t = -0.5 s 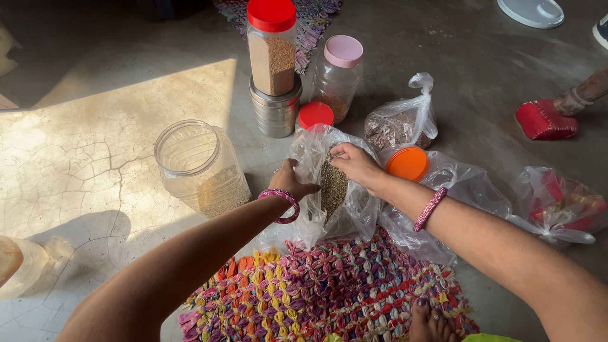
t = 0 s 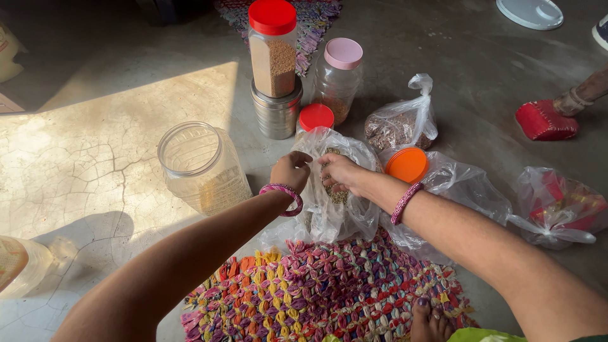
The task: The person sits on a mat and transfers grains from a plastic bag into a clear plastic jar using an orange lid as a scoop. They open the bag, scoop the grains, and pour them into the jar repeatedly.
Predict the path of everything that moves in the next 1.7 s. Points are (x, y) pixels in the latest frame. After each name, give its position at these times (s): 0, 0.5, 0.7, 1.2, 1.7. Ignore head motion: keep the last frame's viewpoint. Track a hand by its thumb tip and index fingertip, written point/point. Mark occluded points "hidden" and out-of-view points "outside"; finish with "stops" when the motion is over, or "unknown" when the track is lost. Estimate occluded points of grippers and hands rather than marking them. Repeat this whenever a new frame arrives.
left hand: (304, 167)/(308, 159) (297, 167)/(306, 165) (290, 166)/(299, 165) (275, 167)/(280, 169) (291, 181)/(294, 161)
right hand: (323, 171)/(318, 164) (332, 168)/(329, 169) (329, 174)/(325, 171) (359, 153)/(358, 147) (353, 163)/(358, 164)

